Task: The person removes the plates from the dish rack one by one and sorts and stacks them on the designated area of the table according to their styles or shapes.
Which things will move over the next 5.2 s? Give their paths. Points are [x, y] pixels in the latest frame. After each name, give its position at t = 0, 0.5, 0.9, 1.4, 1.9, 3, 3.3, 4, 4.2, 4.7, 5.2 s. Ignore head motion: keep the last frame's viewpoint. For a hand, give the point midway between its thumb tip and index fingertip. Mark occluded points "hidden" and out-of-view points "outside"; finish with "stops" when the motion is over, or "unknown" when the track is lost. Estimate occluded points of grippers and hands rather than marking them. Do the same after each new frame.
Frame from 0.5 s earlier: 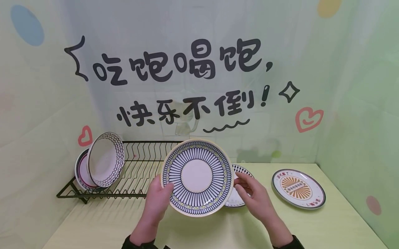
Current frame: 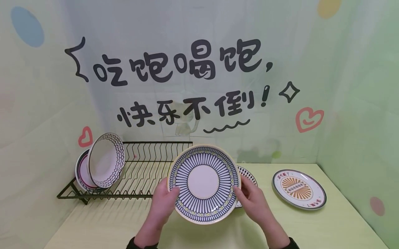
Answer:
blue striped plate with yellow rim: [204, 183] [207, 185] [209, 186] [210, 187] [212, 186] [223, 179] [225, 179] [229, 180] [230, 180] [231, 182] [232, 185]
left hand: [177, 178] [180, 179] [183, 181] [185, 182] [184, 179] [165, 173] [165, 173] [161, 173] [159, 173] [154, 175] [151, 175]
right hand: [229, 178] [232, 181] [234, 181] [236, 180] [237, 179] [247, 176] [249, 176] [252, 179] [253, 179] [254, 182] [253, 183]

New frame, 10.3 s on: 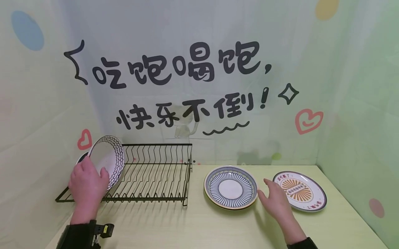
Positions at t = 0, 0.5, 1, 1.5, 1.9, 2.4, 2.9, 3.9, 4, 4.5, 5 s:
white plate with black wavy lines: [105, 163] [105, 163] [105, 163] [105, 163] [105, 163] [106, 163] [105, 163] [105, 163] [105, 163] [103, 154] [106, 147]
left hand: [97, 162] [95, 164] [95, 166] [94, 166] [94, 166] [92, 170] [94, 169] [91, 169] [90, 169] [85, 163] [87, 161]

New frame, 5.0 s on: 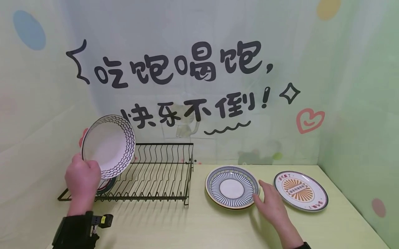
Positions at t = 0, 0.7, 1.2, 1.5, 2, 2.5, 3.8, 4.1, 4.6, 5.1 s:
white plate with black wavy lines: [108, 147] [118, 144] [129, 146] [134, 147] [145, 150] [155, 155] [191, 170] [199, 174] [209, 181] [214, 185]
left hand: [89, 160] [97, 157] [108, 160] [113, 161] [124, 165] [133, 168] [165, 178] [172, 180] [182, 184] [186, 187]
right hand: [253, 185] [252, 183] [252, 182] [251, 181] [251, 178] [250, 175] [247, 176] [245, 177] [244, 177] [242, 180]

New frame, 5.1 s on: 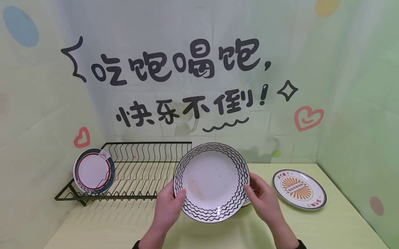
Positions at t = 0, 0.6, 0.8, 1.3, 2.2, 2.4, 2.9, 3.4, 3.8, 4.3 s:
white plate with black wavy lines: [211, 182] [214, 182] [215, 181] [216, 182] [219, 184] [219, 184] [223, 185] [227, 182] [231, 181] [234, 180]
left hand: [183, 184] [186, 183] [187, 182] [189, 182] [189, 178] [189, 176] [186, 175] [181, 174] [173, 172] [169, 173]
right hand: [240, 177] [241, 177] [242, 176] [242, 175] [244, 176] [245, 176] [248, 176] [253, 175] [255, 175] [257, 176]

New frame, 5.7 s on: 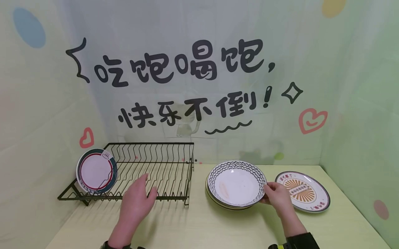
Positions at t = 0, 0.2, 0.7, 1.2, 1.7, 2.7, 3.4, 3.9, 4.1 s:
left hand: [150, 177] [147, 177] [142, 177] [136, 177] [134, 177] [120, 172] [109, 171] [99, 171] [96, 170]

